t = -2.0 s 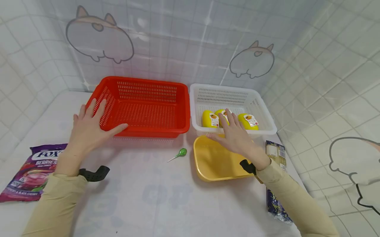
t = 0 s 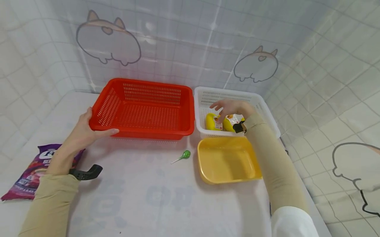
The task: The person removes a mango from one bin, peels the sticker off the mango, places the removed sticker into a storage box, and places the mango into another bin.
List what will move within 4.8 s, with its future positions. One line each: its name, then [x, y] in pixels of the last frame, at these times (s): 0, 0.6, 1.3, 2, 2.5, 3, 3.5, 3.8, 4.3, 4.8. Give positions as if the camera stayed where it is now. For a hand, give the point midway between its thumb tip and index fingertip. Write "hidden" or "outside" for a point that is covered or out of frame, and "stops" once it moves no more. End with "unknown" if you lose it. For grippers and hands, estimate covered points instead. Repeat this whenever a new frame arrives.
yellow mango: [214, 122] [214, 122] [212, 122] [210, 121] [209, 121] [210, 120] [212, 118] [212, 116] [213, 114] [213, 113]
white fruit sticker: [218, 122] [218, 122] [215, 118] [212, 118] [211, 119] [212, 118] [214, 115] [214, 113] [216, 111] [216, 109]
right hand: [208, 116] [209, 119] [207, 121] [203, 120] [202, 121] [202, 120] [203, 117] [204, 115] [204, 113] [205, 112]

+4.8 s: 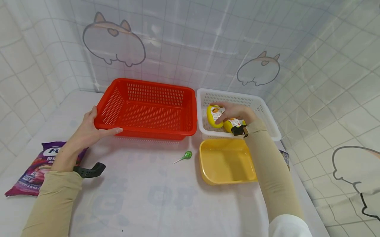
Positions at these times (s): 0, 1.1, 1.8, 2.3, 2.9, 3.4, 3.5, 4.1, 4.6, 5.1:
yellow mango: [216, 116] [217, 116] [215, 117] [213, 120] [208, 126] [201, 135] [199, 137] [187, 148] [177, 155] [166, 162]
white fruit sticker: [218, 113] [220, 113] [218, 115] [216, 118] [211, 126] [204, 134] [203, 136] [190, 148] [180, 156] [169, 164]
right hand: [207, 114] [209, 113] [209, 114] [207, 116] [201, 124] [194, 133] [192, 135] [178, 147] [169, 154] [157, 162]

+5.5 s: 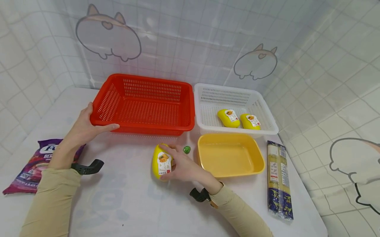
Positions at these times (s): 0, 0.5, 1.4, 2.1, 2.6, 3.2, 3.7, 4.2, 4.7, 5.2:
left hand: [98, 112] [100, 112] [139, 124] [153, 161] [158, 164] stops
right hand: [153, 162] [151, 164] [155, 163] [158, 164] [158, 164] [165, 157] stops

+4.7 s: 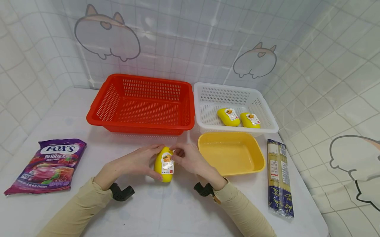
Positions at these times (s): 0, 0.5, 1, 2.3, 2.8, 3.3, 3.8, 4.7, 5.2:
white fruit sticker: [167, 164] [167, 164] [167, 164] [167, 165] [167, 165] [165, 164] [172, 157] [177, 147] [178, 146]
right hand: [164, 155] [163, 157] [163, 158] [163, 158] [163, 159] [161, 158] [168, 151] [175, 148] [176, 148]

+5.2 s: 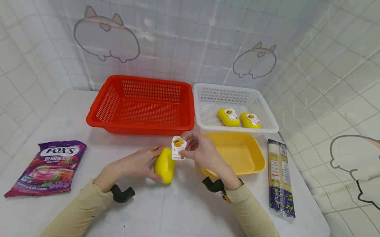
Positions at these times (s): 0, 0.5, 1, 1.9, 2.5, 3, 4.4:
white fruit sticker: [178, 147] [182, 147] [190, 145] [204, 142] [211, 146] [211, 150] [211, 154]
right hand: [176, 149] [179, 147] [187, 146] [201, 141] [208, 144] [207, 148] [208, 152]

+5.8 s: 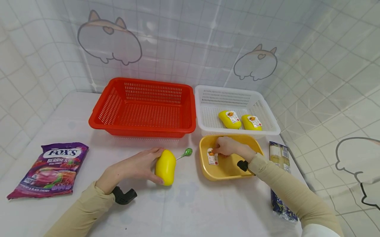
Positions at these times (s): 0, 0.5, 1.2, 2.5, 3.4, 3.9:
right hand: [210, 155] [210, 154] [213, 155] [208, 151] [181, 157] [169, 158]

